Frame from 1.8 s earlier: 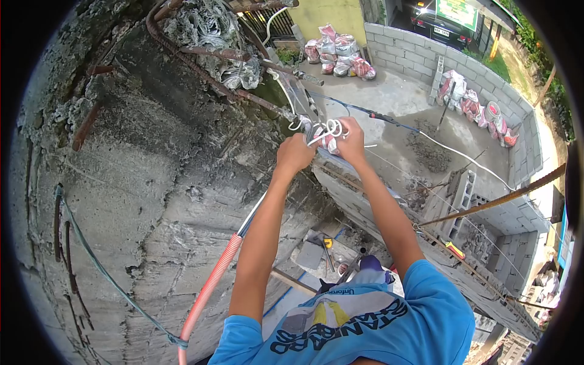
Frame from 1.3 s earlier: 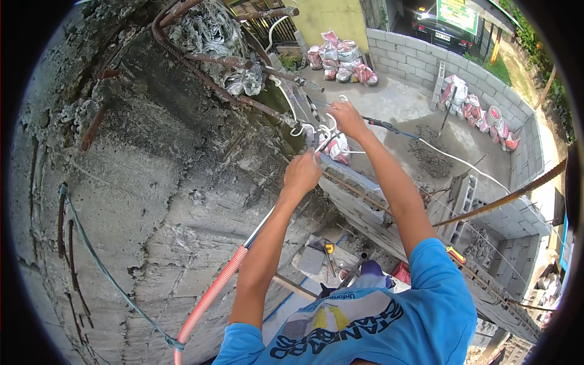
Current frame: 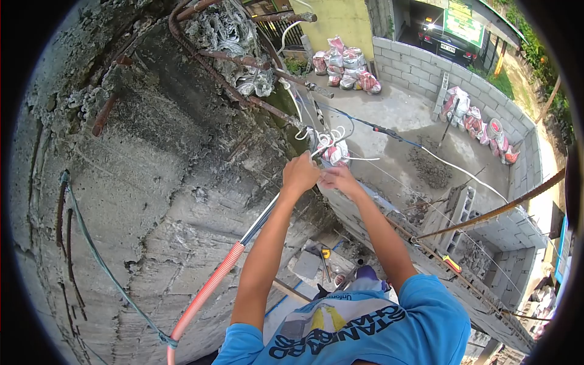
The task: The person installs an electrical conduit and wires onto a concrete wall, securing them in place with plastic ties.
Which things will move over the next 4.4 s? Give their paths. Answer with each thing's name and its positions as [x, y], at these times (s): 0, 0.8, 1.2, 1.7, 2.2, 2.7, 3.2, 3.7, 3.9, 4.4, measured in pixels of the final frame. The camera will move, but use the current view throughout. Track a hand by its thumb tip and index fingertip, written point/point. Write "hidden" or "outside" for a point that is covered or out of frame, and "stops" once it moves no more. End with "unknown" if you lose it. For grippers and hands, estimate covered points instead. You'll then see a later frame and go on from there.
orange corrugated conduit: [210, 287] [228, 284] [223, 287] [228, 284] [237, 287] [229, 292] [227, 292] [240, 282] [235, 298] [207, 324]
bundle of black and white wires: [321, 149] [333, 124] [331, 143] [336, 140] [353, 130] [345, 116] [347, 112] [343, 108] [330, 116] [305, 104]
black and white striped tie: hidden hidden [326, 109] [336, 87] [319, 116] hidden hidden hidden hidden [334, 114]
left hand: [315, 163]/[308, 154] [324, 151]/[319, 143] [323, 160]/[319, 162] [325, 160]/[321, 161] [341, 161]/[337, 145] [329, 138]/[330, 119] [335, 133]/[340, 112] [335, 151]/[328, 116] [298, 197]/[291, 165] [258, 206]/[252, 187]
right hand: [324, 173]/[319, 175] [345, 113]/[327, 119] [342, 116]/[343, 108] [356, 92]/[357, 103] [283, 160]/[304, 156] [352, 128]/[364, 113] [333, 110]/[356, 87] [341, 92]/[348, 94] [338, 78]/[346, 79] [328, 51]/[337, 53]

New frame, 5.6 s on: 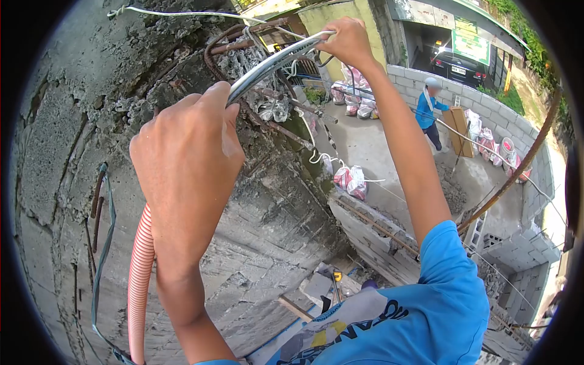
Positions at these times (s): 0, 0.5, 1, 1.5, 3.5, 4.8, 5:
orange corrugated conduit: [139, 274] [183, 256] [176, 254] [140, 232] hidden hidden hidden
bundle of black and white wires: [278, 59] [272, 67] [263, 71] [235, 46] [312, 60] [293, 35] [283, 33]
left hand: [228, 112]/[222, 92] [273, 149]/[288, 131] [266, 89]/[212, 55] [292, 14]/[276, 9] [287, 5]/[288, 8] [281, 9]/[274, 3] [274, 5]/outside
right hand: [319, 44]/[327, 39] [304, 39]/[312, 32] [301, 36]/[310, 28] [291, 20]/[303, 16] [390, 230]/[399, 223] [396, 229]/[403, 225] [396, 229]/[403, 225]

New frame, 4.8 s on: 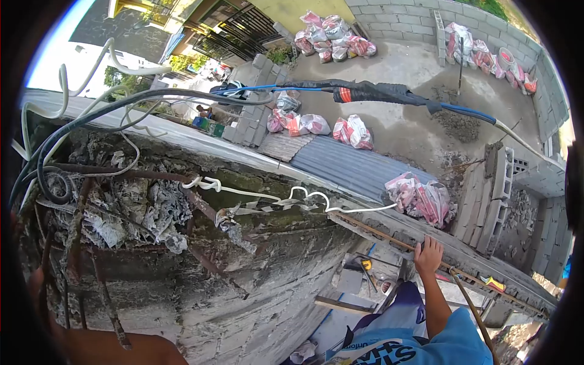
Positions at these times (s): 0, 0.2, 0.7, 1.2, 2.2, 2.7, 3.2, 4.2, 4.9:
bundle of black and white wires: [68, 128] [64, 132] [52, 140] hidden hidden hidden hidden hidden hidden

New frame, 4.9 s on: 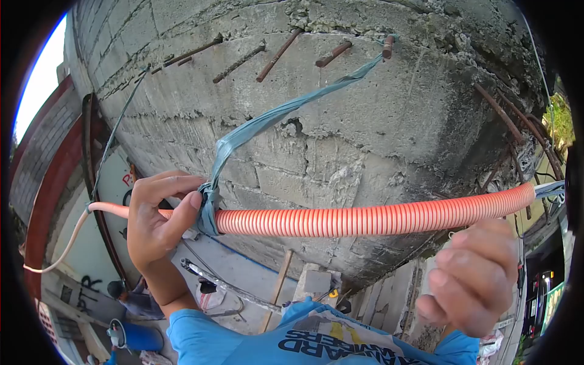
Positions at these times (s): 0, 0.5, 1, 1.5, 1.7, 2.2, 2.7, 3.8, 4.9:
orange corrugated conduit: [310, 222] [261, 203] [263, 191] [275, 195] [393, 192] [310, 222] [316, 203] [351, 213] [351, 213]
teal plastic tie strip: [228, 144] [242, 142] [212, 179] [220, 193] [208, 195] [249, 164] [216, 137] [262, 123] [264, 130]
left hand: [196, 200]/[199, 183] [195, 193]/[198, 187] [195, 196]/[196, 187] [198, 209]/[199, 193] [192, 203]/[201, 196] [214, 190]/[221, 167] [184, 186]/[189, 132] [235, 231]/[192, 218] [219, 227]/[204, 217]
right hand: [423, 298]/[442, 273] [234, 267]/[223, 259] [221, 205]/[216, 202] [232, 220]/[218, 215] [225, 224]/[220, 216] [255, 305]/[256, 293] [285, 213]/[277, 197] [215, 206]/[201, 180] [214, 202]/[213, 199]

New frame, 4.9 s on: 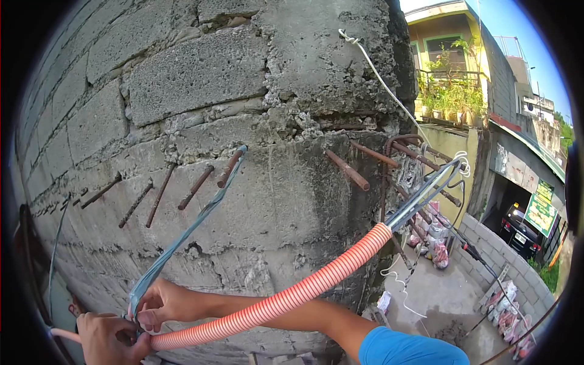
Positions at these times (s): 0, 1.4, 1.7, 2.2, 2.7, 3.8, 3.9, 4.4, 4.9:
teal plastic tie strip: [151, 274] [156, 262] [156, 260] [156, 265] [132, 267] [144, 292] [141, 289] [144, 286] [144, 286]
left hand: [147, 338]/[137, 334] [137, 324]/[134, 322] [136, 326]/[133, 320] [133, 331]/[119, 312] [127, 317]/[118, 307] [135, 340]/[128, 335] [131, 336]/[124, 333] [144, 328]/[135, 321] [137, 321]/[130, 317]
right hand: [139, 323]/[141, 322] [151, 328]/[145, 324] [156, 331]/[150, 328] [149, 329]/[145, 327] [143, 305]/[144, 307] [146, 311]/[145, 305] [141, 306]/[139, 301] [147, 305]/[145, 295] [144, 299]/[140, 306]

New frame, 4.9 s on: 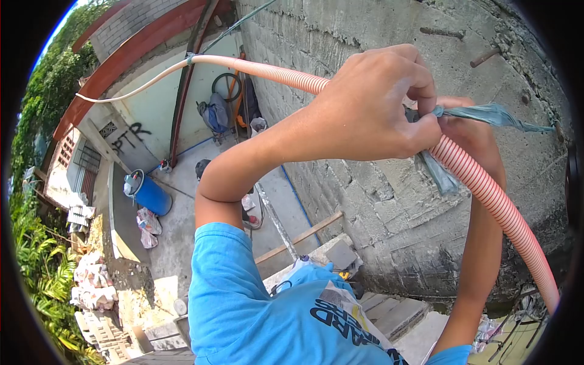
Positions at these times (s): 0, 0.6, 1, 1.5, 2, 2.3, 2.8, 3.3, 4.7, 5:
orange corrugated conduit: [465, 169] [465, 169] [465, 169] [465, 169] [465, 169] [465, 169] [465, 169] [465, 169] [465, 169] [499, 258]
teal plastic tie strip: [479, 113] [477, 127] [473, 135] [450, 84] [482, 98] [447, 129] [454, 96] [441, 111] [499, 165] [505, 152]
left hand: [421, 123]/[412, 108] [435, 133]/[425, 118] [428, 136]/[422, 130] [444, 127]/[430, 116] [469, 135]/[467, 58] [384, 207]/[382, 214] [329, 95]/[332, 74] [364, 208]/[385, 207] [338, 261]/[358, 245] [480, 296]/[516, 266]
right hand: [444, 115]/[426, 112] [441, 110]/[450, 99] [463, 126]/[448, 114] [428, 148]/[444, 92] [485, 129]/[447, 121] [422, 148]/[392, 144] [442, 85]/[426, 75] [394, 171]/[376, 141] [494, 168]/[472, 122] [479, 180]/[487, 166]

